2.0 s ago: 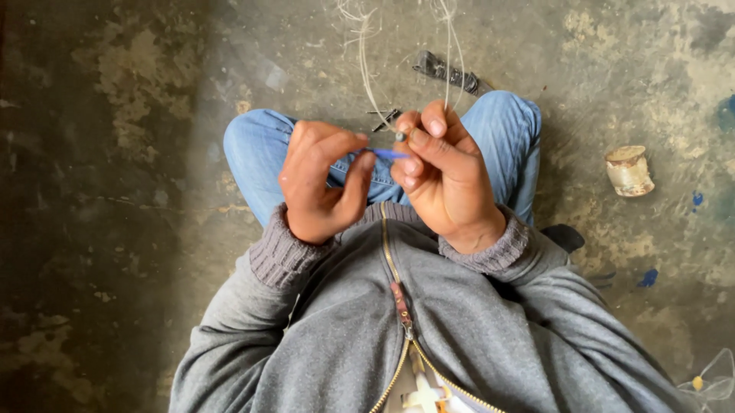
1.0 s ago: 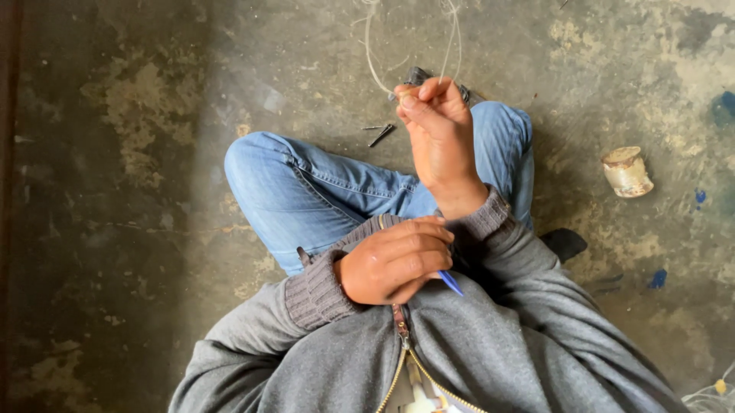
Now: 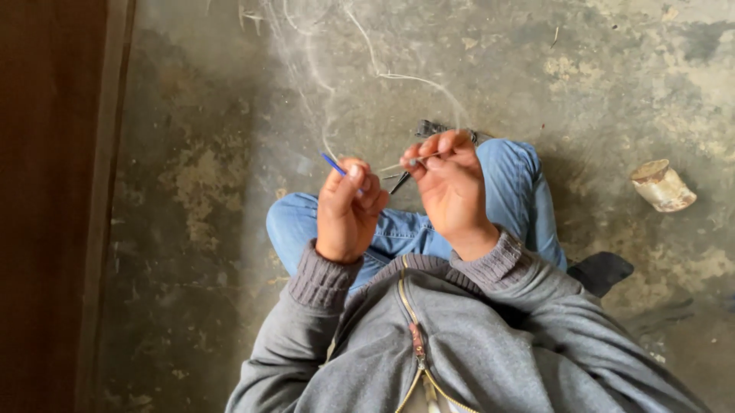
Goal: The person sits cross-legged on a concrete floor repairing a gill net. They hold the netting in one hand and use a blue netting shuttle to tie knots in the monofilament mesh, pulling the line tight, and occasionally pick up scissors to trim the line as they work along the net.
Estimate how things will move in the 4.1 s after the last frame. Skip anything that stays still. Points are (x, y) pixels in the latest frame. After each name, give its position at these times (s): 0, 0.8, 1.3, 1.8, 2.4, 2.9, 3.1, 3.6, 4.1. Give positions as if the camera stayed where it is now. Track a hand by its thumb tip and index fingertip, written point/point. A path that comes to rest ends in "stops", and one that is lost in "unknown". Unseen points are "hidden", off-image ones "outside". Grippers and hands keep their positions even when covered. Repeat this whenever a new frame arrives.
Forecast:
blue netting shuttle: (340, 170) (365, 247) (407, 180) (410, 170) (460, 302) (531, 349) (531, 316) (392, 201) (384, 180)
monofilament gill net with white edge cord: (373, 92) (414, 92) (414, 100) (409, 101) (432, 108) (425, 116) (420, 118) (414, 122) (411, 122)
left hand: (358, 166)/(366, 166) (372, 239)/(387, 227) (399, 170)/(399, 168) (398, 167)/(401, 165) (458, 312)/(480, 312) (515, 334)/(537, 327) (513, 302)/(532, 293) (390, 207)/(395, 192) (378, 179)/(376, 178)
right hand: (427, 161)/(441, 151) (429, 159)/(443, 153) (450, 171)/(455, 168) (442, 165)/(447, 152) (461, 159)/(462, 155) (446, 162)/(451, 160) (437, 170)/(445, 163) (476, 167)/(450, 159) (433, 181)/(439, 172)

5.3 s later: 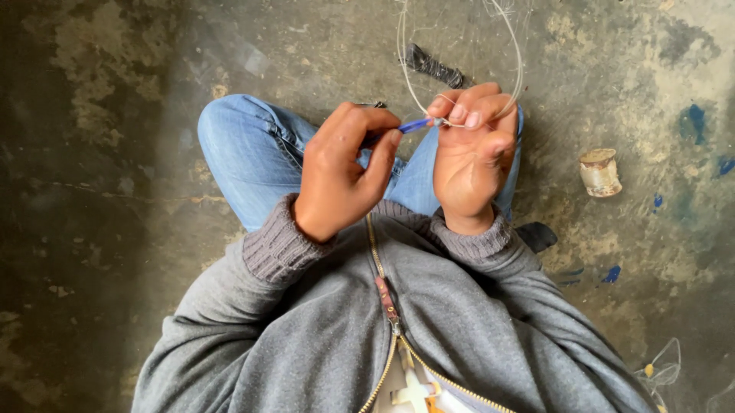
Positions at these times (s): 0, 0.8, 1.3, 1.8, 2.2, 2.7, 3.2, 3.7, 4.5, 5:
blue netting shuttle: (404, 128) (371, 168) (293, 295) (379, 292) (448, 335) (410, 130) (410, 113) (395, 112) (301, 200) (420, 268)
monofilament gill net with white edge cord: (459, 48) (452, 50) (452, 55) (451, 59) (452, 59) (452, 52) (434, 52) (438, 51) (441, 52) (440, 58)
left hand: (399, 129)/(399, 120) (388, 165)/(406, 152) (320, 299)/(339, 289) (377, 294)/(403, 289) (441, 328)/(471, 318) (391, 121)/(416, 99) (390, 111)/(392, 102) (380, 108)/(378, 103) (305, 189)/(325, 174) (400, 256)/(420, 260)
right hand: (510, 140)/(474, 125) (461, 141)/(484, 128) (449, 135)/(482, 124) (451, 141)/(479, 126) (426, 135)/(470, 128) (467, 121)/(481, 122) (445, 131)/(463, 130) (448, 125)/(467, 126) (435, 120)/(465, 115) (420, 146)/(466, 131)

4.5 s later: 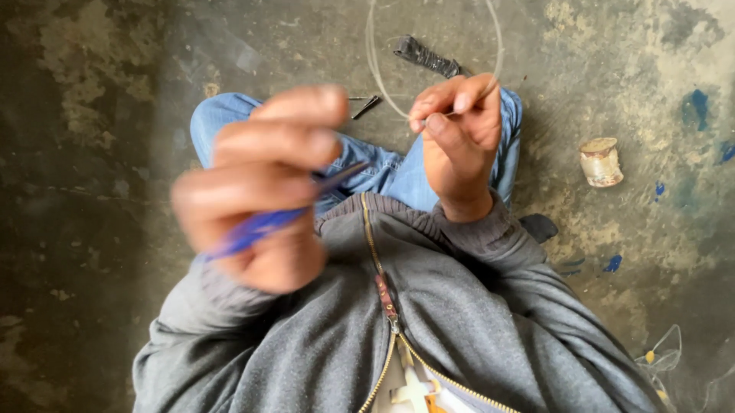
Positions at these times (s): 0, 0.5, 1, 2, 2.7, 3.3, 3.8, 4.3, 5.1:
blue netting shuttle: (287, 213) (419, 273) (407, 139) (423, 107) (346, 166) (323, 350) (490, 294) (392, 128) (397, 134)
left hand: (291, 202)/(312, 186) (395, 262)/(416, 264) (372, 141)/(400, 127) (420, 164)/(448, 141) (343, 184)/(352, 175) (346, 398)/(361, 380) (478, 282)/(506, 270) (386, 133)/(388, 111) (366, 128)/(386, 130)
right hand: (429, 119)/(460, 113) (414, 146)/(461, 129) (438, 157)/(462, 141) (440, 137)/(461, 133) (428, 139)/(460, 126) (423, 121)/(450, 121) (427, 118)/(436, 108) (460, 116)/(444, 123) (446, 120)/(431, 133)

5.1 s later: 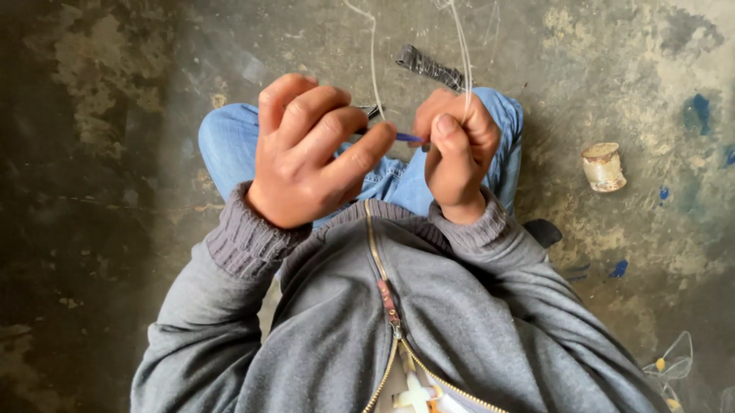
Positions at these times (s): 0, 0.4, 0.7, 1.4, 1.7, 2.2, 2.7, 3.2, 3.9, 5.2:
blue netting shuttle: (397, 135) (407, 137) (423, 141) (403, 343) (463, 319) (495, 330) stops
monofilament gill net with white edge cord: (420, 48) (421, 45) (422, 46) (448, 73) (498, 89) (481, 70) (450, 68) (458, 53) (454, 62) (477, 33)
metal nail clipper: (371, 111) (371, 111) (371, 111) (371, 111) (371, 111) (371, 111) (371, 104) (395, 121) (438, 169) (384, 124)
left hand: (366, 129)/(386, 131) (382, 138)/(392, 127) (419, 145)/(429, 115) (406, 340)/(429, 341) outside/(492, 401) (378, 125)/(370, 101) (365, 115)/(357, 105) (392, 130)/(394, 124) (429, 175)/(457, 170) (388, 139)/(384, 122)
right hand: (445, 121)/(432, 134) (457, 133)/(439, 148) (464, 137)/(410, 137) (439, 139)/(464, 146) (480, 154)/(513, 156) (460, 140)/(493, 130) (453, 131)/(463, 121) (459, 115)/(460, 117) (468, 121)/(456, 123) (473, 110)/(492, 93)

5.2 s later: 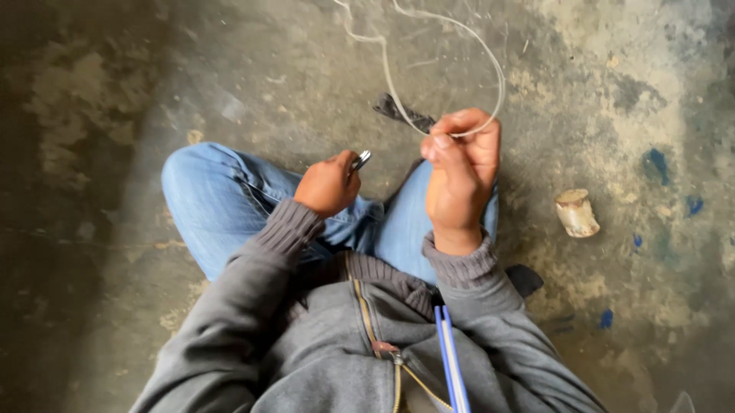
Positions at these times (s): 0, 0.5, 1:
blue netting shuttle: (451, 361) (327, 263) (152, 125)
monofilament gill net with white edge cord: (439, 67) (418, 17) outside
left hand: (364, 177)/(360, 160) (376, 263)/(384, 233) (170, 108)/(202, 106)
right hand: (439, 138)/(456, 123) (427, 135)/(443, 121) (412, 64)/(402, 72)

